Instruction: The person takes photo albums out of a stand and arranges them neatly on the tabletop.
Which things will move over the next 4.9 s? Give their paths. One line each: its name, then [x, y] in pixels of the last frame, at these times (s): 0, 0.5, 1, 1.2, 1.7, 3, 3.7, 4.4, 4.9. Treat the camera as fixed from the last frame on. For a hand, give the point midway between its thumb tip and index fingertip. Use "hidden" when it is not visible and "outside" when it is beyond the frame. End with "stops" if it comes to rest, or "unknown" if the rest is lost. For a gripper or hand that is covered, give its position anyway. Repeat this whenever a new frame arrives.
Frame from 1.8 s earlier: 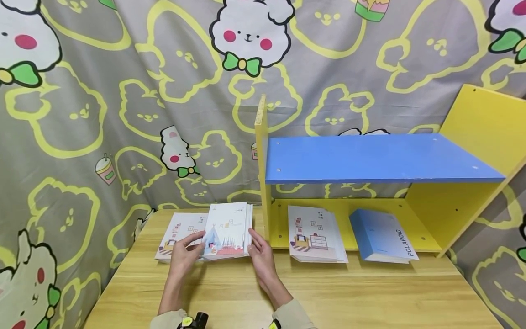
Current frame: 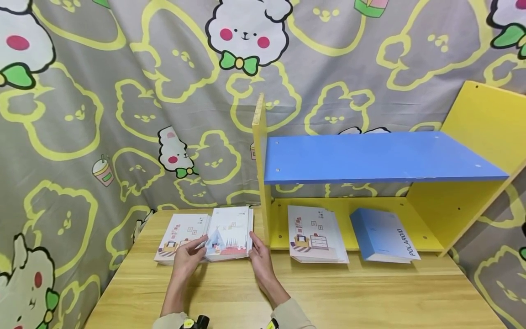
left hand: [204, 245] [204, 246] [204, 246] [204, 247] [204, 246] [203, 246] [206, 243] [217, 241] [227, 240]
right hand: [250, 244] [250, 244] [252, 245] [252, 245] [252, 245] [248, 246] [249, 244] [258, 242] [264, 242]

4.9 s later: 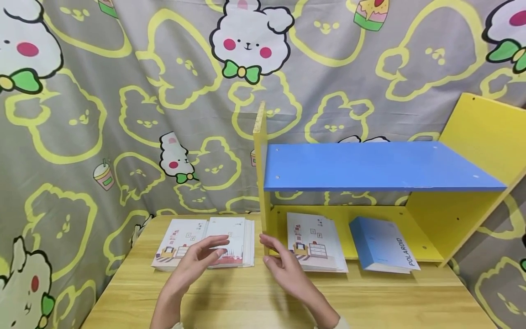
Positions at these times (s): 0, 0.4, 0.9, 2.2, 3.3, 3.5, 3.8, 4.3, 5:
left hand: [225, 246] [228, 244] [230, 242] [254, 245] [272, 249] [274, 249] [278, 250] [284, 252] [289, 251]
right hand: [262, 248] [266, 247] [272, 246] [299, 239] [326, 236] [330, 237] [335, 240] [339, 245] [344, 253]

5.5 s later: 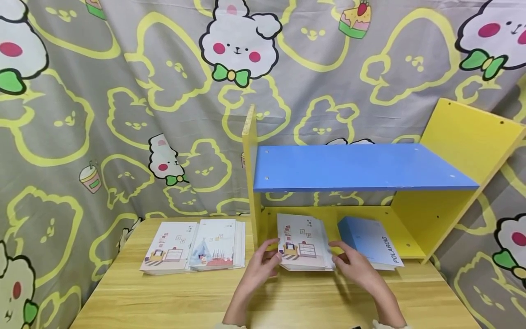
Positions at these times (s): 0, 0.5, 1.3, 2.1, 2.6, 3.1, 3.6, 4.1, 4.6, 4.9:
right hand: [331, 254] [328, 254] [324, 254] [323, 253] [321, 254] [321, 252] [321, 251] [322, 252] [324, 249] [327, 246]

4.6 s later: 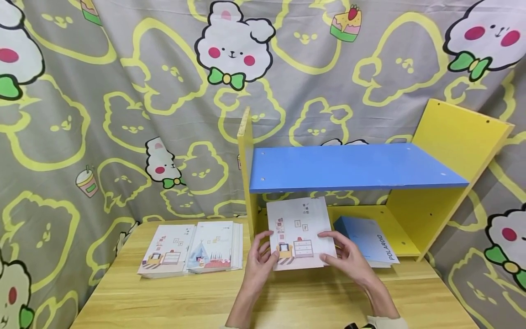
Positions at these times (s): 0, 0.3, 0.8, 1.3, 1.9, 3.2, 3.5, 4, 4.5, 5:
photo album stack with bedroom cover: [301, 234] [302, 234] [303, 234] [308, 236] [310, 235] [315, 234] [314, 234] [315, 234] [314, 235] [309, 234]
right hand: [321, 248] [323, 245] [327, 241] [334, 236] [339, 235] [350, 235] [351, 236] [354, 236] [353, 236] [348, 237]

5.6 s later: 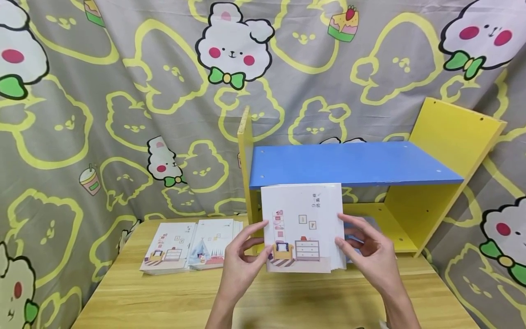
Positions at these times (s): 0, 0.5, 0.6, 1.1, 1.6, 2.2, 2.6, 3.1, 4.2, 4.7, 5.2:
photo album stack with bedroom cover: [302, 228] [294, 227] [291, 227] [283, 227] [277, 226] [267, 225] [259, 225] [253, 225] [237, 228] [229, 231] [222, 235]
left hand: [270, 236] [262, 236] [260, 235] [253, 236] [247, 236] [238, 237] [233, 235] [228, 234] [211, 237] [197, 241] [187, 245]
right hand: [341, 231] [331, 231] [328, 230] [319, 229] [311, 229] [301, 228] [293, 227] [284, 228] [269, 228] [261, 231] [253, 235]

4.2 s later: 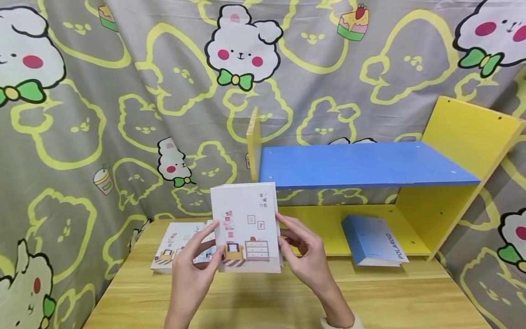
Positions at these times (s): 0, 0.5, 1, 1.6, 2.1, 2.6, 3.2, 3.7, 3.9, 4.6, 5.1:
photo album stack with bedroom cover: [246, 228] [237, 232] [230, 236] [221, 242] [216, 246] [211, 253] [200, 258] [193, 261] [191, 263] [185, 270] [180, 275]
left hand: [220, 238] [206, 241] [196, 244] [185, 250] [180, 255] [175, 262] [167, 265] [163, 270] [161, 273] [156, 279] [151, 282]
right hand: [278, 229] [269, 232] [261, 235] [251, 240] [248, 243] [242, 247] [229, 252] [219, 258] [216, 260] [210, 267] [206, 271]

